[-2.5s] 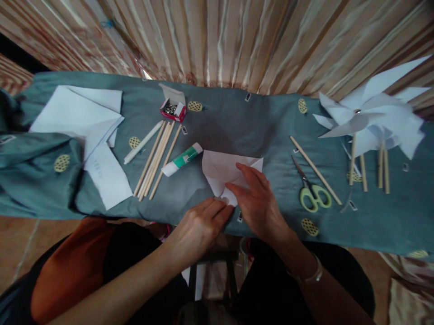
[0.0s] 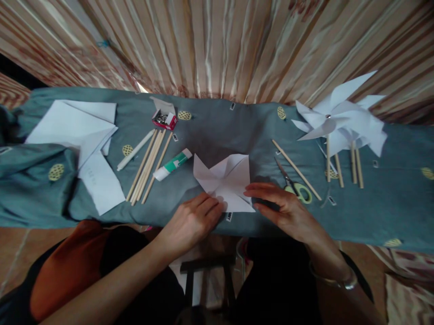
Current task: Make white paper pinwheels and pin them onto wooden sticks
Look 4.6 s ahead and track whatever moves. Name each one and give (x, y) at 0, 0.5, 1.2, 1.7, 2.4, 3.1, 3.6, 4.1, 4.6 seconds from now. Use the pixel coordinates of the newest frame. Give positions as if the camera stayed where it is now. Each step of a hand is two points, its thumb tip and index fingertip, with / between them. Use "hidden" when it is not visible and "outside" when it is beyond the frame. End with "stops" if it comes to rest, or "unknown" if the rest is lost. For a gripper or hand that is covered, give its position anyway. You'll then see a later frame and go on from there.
white paper pinwheel: (223, 183) (222, 180) (220, 180) (221, 180) (220, 181) (220, 180) (227, 181) (232, 194) (235, 192)
left hand: (218, 216)/(226, 207) (218, 219)/(225, 211) (218, 219)/(229, 207) (220, 220)/(226, 210) (220, 220)/(226, 211) (220, 217)/(225, 210) (210, 209)/(218, 202) (235, 232)/(237, 216) (223, 223)/(226, 220)
right hand: (255, 203)/(244, 197) (241, 200)/(238, 200) (229, 187)/(226, 190) (229, 187)/(227, 190) (229, 188)/(221, 185) (240, 185)/(230, 166) (249, 166)/(249, 157) (263, 195)/(260, 186) (275, 200)/(267, 189)

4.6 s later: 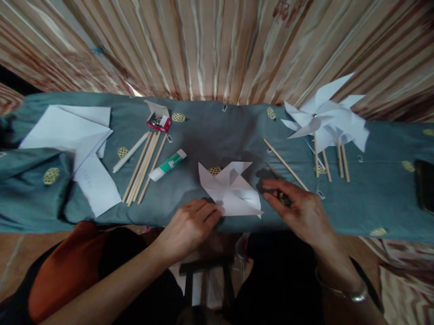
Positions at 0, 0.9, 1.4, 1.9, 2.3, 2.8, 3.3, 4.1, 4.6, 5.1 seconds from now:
left hand: (217, 219)/(221, 216) (223, 226)/(227, 220) (227, 231)/(234, 220) (227, 230)/(233, 218) (226, 229)/(233, 218) (225, 230)/(234, 218) (225, 228)/(233, 217) (225, 229)/(233, 217) (224, 228)/(233, 217) (215, 216)/(222, 207)
right hand: (267, 195)/(259, 185) (245, 209)/(244, 210) (239, 202)/(236, 206) (239, 202)/(236, 207) (239, 203)/(234, 207) (237, 204)/(232, 204) (236, 203)/(230, 204) (233, 202)/(226, 200) (241, 202)/(228, 198) (242, 203)/(227, 197)

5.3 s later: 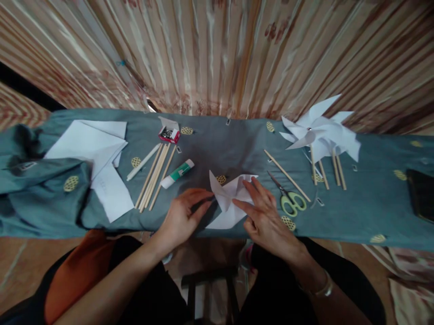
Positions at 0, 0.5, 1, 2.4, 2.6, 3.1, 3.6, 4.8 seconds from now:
white paper pinwheel: (231, 200) (231, 199) (226, 195) (221, 188) (220, 184) (215, 181) (211, 179) (202, 182)
left hand: (209, 202)/(214, 197) (216, 203)/(213, 186) (226, 200)/(226, 187) (223, 196)/(217, 183) (224, 195)/(217, 185) (220, 192)/(215, 178) (213, 188)/(210, 172) (206, 190)/(202, 172)
right hand: (250, 216)/(232, 201) (247, 209)/(231, 202) (241, 211)/(227, 199) (230, 200)/(234, 168) (222, 194)/(237, 168) (218, 190)/(230, 171) (212, 190)/(224, 170) (202, 192)/(216, 173)

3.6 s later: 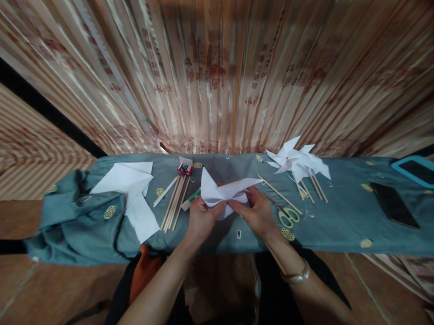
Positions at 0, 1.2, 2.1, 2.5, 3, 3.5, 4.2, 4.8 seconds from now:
white paper pinwheel: (226, 196) (220, 198) (219, 200) (220, 202) (221, 200) (211, 194) (216, 195) (215, 196)
left hand: (228, 201)/(224, 192) (223, 203)/(219, 192) (226, 206)/(218, 192) (227, 208)/(218, 194) (223, 206)/(218, 195) (213, 197)/(208, 192) (218, 199)/(214, 194) (220, 200)/(215, 192)
right hand: (228, 202)/(233, 189) (222, 204)/(228, 192) (222, 203)/(230, 187) (223, 204)/(231, 186) (225, 203)/(230, 188) (231, 205)/(232, 199) (227, 206)/(226, 207) (227, 205)/(225, 206)

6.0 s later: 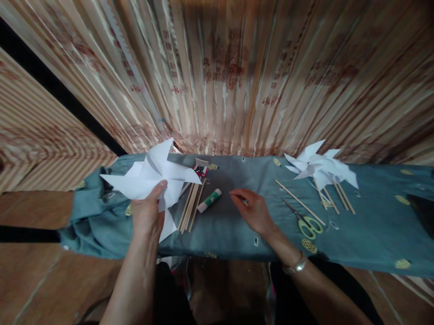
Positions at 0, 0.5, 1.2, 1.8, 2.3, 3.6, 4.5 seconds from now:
white paper pinwheel: (161, 176) (157, 177) (164, 177) (228, 191) (244, 197) (256, 202) (258, 207)
metal thumbtack: hidden hidden hidden (254, 205) (266, 209) (261, 207) (262, 213)
left hand: (168, 181)/(156, 171) (165, 181)/(152, 171) (173, 182)/(161, 172) (232, 195)/(224, 188) (246, 200)/(240, 195) (259, 206)/(255, 206) (262, 211)/(255, 212)
right hand: (233, 195)/(228, 195) (213, 172)/(209, 171) (220, 177)/(216, 177) (262, 210)/(261, 202) (272, 216)/(269, 210) (269, 210)/(268, 195) (269, 214)/(267, 195)

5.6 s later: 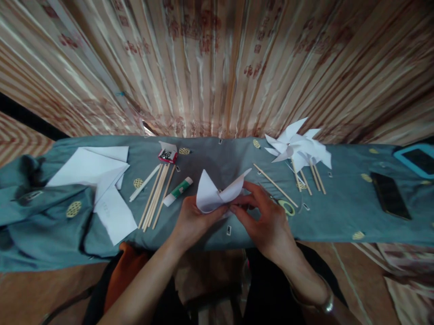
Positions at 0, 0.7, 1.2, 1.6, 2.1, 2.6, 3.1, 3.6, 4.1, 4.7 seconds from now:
white paper pinwheel: (223, 198) (221, 197) (220, 195) (224, 202) (225, 205) (224, 207) (222, 208) (222, 209) (225, 212) (225, 212)
metal thumbtack: (229, 206) (228, 205) (222, 198) (225, 204) (227, 206) (227, 208) hidden hidden hidden hidden
left hand: (229, 207)/(225, 200) (228, 206)/(224, 198) (222, 200)/(217, 189) (227, 207)/(221, 194) (228, 209)/(224, 198) (228, 210)/(222, 205) stops
right hand: (235, 206)/(237, 184) (235, 206)/(238, 184) (242, 196)/(250, 176) (235, 206)/(228, 201) (230, 210)/(230, 205) (229, 212)/(227, 204) (229, 213)/(227, 207) (229, 213)/(228, 208) stops

